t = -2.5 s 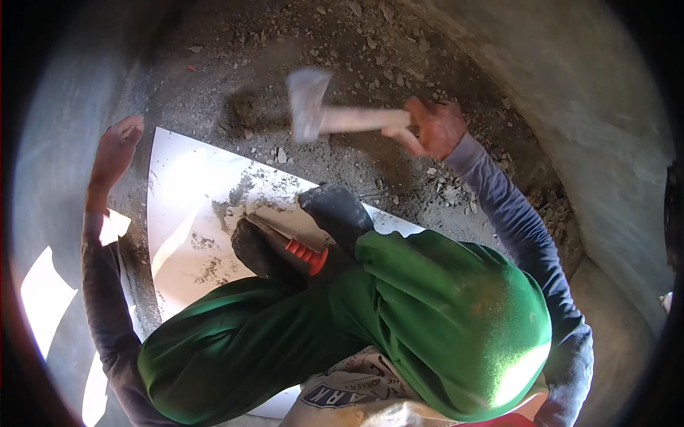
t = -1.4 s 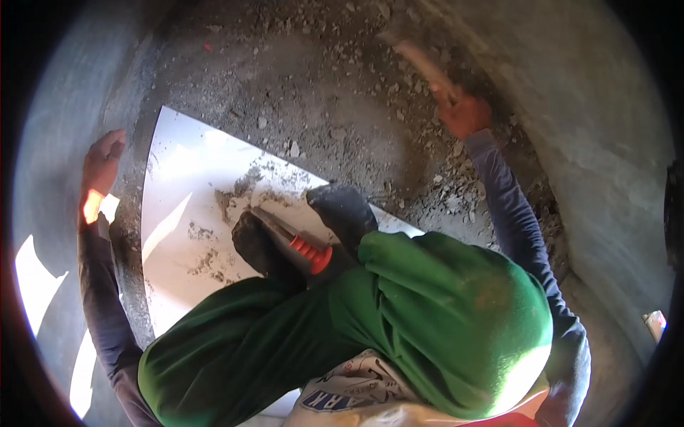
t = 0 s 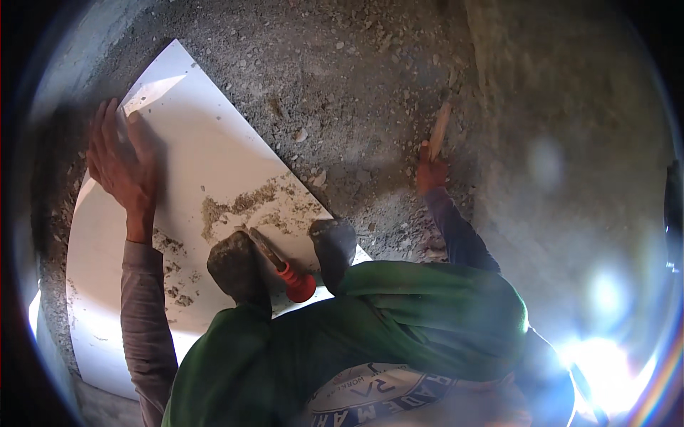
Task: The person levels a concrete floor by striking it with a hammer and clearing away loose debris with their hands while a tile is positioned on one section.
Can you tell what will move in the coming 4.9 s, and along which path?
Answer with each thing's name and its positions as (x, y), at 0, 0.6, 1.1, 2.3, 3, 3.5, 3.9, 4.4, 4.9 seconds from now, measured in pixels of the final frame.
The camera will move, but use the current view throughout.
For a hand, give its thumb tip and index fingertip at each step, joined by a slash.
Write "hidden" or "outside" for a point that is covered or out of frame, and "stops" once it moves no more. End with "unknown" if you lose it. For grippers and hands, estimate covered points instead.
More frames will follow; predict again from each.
hatchet with wooden handle: (440, 126) (441, 118) hidden (424, 76) (440, 61) (369, 69) (373, 61) (459, 33) (425, 18)
left hand: (135, 117)/(114, 98) (127, 109)/(118, 88) (548, 139)/(569, 127) (192, 113)/(177, 74) (164, 131)/(139, 99) (159, 134)/(133, 104) (160, 132)/(136, 103) (166, 130)/(142, 99) (166, 130)/(142, 100)
right hand: (422, 142)/(419, 163) (422, 134)/(418, 143) (403, 118)/(404, 121) (430, 110)/(440, 107) (435, 88)/(449, 92) (404, 89)/(421, 80) (411, 82)/(428, 71) (441, 60)/(455, 59) (424, 46)/(441, 50)

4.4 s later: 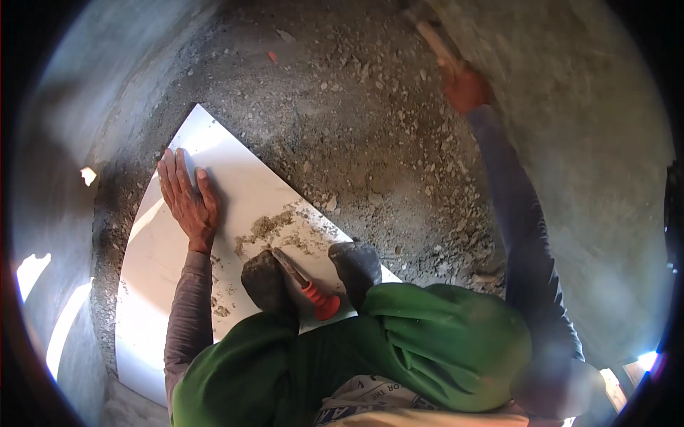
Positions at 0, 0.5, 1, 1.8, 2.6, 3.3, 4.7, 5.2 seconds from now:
hatchet with wooden handle: (435, 38) (400, 36) (325, 50) (337, 29) (401, 4) (387, 15) outside outside
right hand: (426, 71)/(443, 66) (407, 63)/(428, 62) (366, 55)/(388, 42) (370, 40)/(392, 32) (393, 37)/(414, 35) (388, 39)/(412, 38) outside/(380, 8) (367, 21)/(384, 47)

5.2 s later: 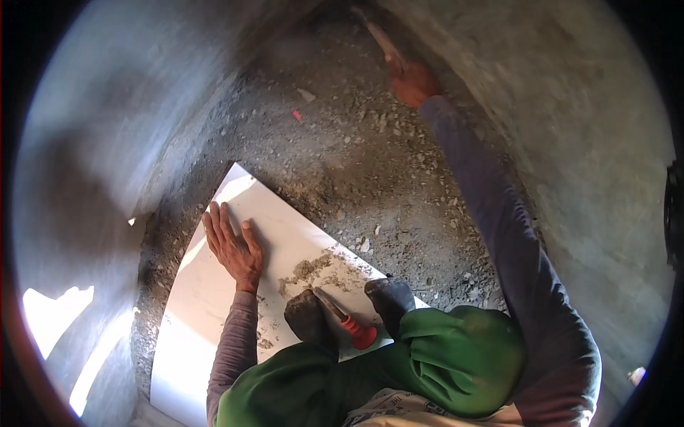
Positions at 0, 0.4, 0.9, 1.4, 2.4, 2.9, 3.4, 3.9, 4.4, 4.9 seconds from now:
hatchet with wooden handle: (382, 39) (472, 147) (433, 108) (468, 170) (497, 160) (460, 155) (430, 188) (477, 133) (467, 135) (419, 259)
left hand: (246, 222)/(223, 203) (243, 221)/(220, 203) (234, 203)/(228, 192) (177, 242)/(176, 232) (196, 248)/(192, 233) (191, 261)/(188, 247) (206, 255)/(203, 241) (204, 260)/(202, 247) (210, 246)/(208, 233) (290, 137)/(266, 111)
right hand: (379, 70)/(399, 92) (469, 162)/(472, 182) (441, 139)/(445, 142) (473, 199)/(483, 198) (481, 190)/(491, 188) (468, 180)/(480, 171) (465, 185)/(478, 173) (468, 163)/(481, 156) (475, 160)/(486, 171) (449, 278)/(466, 254)

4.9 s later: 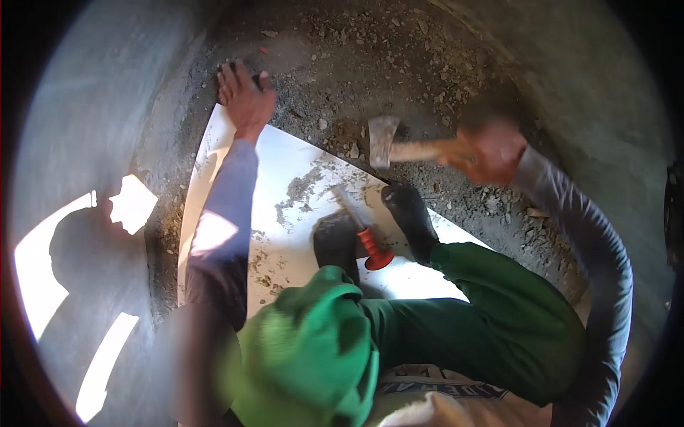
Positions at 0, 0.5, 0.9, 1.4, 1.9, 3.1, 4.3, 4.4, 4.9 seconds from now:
hatchet with wooden handle: (411, 151) (458, 237) (488, 244) (483, 204) (484, 205) (493, 215) (508, 188) stops
ball-peen hammer with wooden handle: (539, 212) (539, 212) (539, 212) (539, 212) (539, 212) (539, 212) (539, 212) (544, 215) (547, 225)
left hand: (265, 75)/(238, 60) (376, 46)/(359, 23) (326, 14)/outside (362, 4)/outside (456, 59)/(459, 36) (496, 111)/(494, 88) (427, 98)/(430, 90) (408, 110)/(414, 101) (370, 151)/(368, 141)
right hand: (449, 163)/(462, 139) (473, 272)/(484, 276) (491, 270)/(489, 287) (487, 226)/(482, 245) (487, 228)/(484, 243) (487, 237)/(478, 252) (525, 198)/(522, 206) (529, 200)/(524, 210) (533, 220)/(527, 223)

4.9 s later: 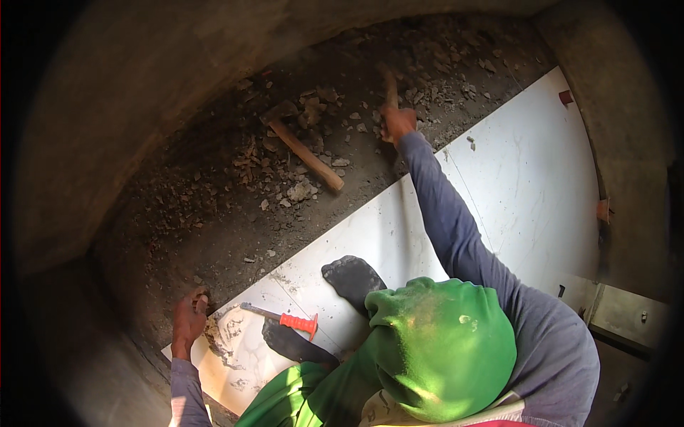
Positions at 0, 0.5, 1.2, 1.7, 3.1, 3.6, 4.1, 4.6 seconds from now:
hatchet with wooden handle: (302, 152) (302, 152) (302, 152) (302, 152) (290, 192) (311, 185) (218, 227) (164, 322)
ball-peen hammer with wooden handle: (390, 92) (451, 200) (472, 229) (470, 229) (463, 212) stops
left hand: (202, 298)/(202, 290) (201, 278)/(201, 269) (204, 271)/(204, 264) (203, 264)/(203, 257) (212, 345)/(202, 356) (180, 282)/(166, 289) (186, 333)/(176, 338) (203, 353)/(194, 360)
right hand: (381, 106)/(385, 115) (437, 230)/(437, 233) (457, 252)/(455, 259) (465, 246)/(471, 247) (309, 214)/(317, 208) (321, 210)/(330, 201) (259, 221)/(265, 204) (180, 311)/(182, 298)

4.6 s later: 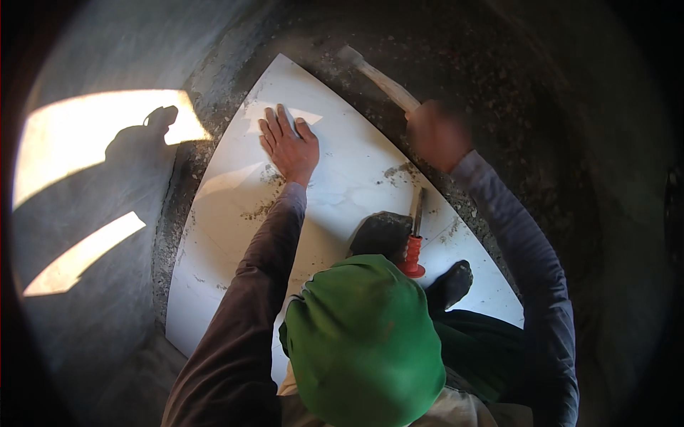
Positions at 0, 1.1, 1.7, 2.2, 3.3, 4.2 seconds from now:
hatchet with wooden handle: (387, 85) (327, 75) (450, 175) (414, 142) (526, 243) (539, 248)
chisel with red grip: (415, 236) (415, 236) (415, 236) (416, 236) (279, 214) (273, 190)
left hand: (301, 120)/(279, 106) (301, 107)/(278, 93) (323, 114)/(302, 97) (426, 214)/(403, 214) (293, 172)/(272, 155) (459, 248)/(479, 225)
right hand: (414, 117)/(424, 116) (339, 90)/(352, 101) (465, 200)/(470, 203) (431, 169)/(437, 172) (531, 271)/(528, 280) (539, 270)/(528, 281)

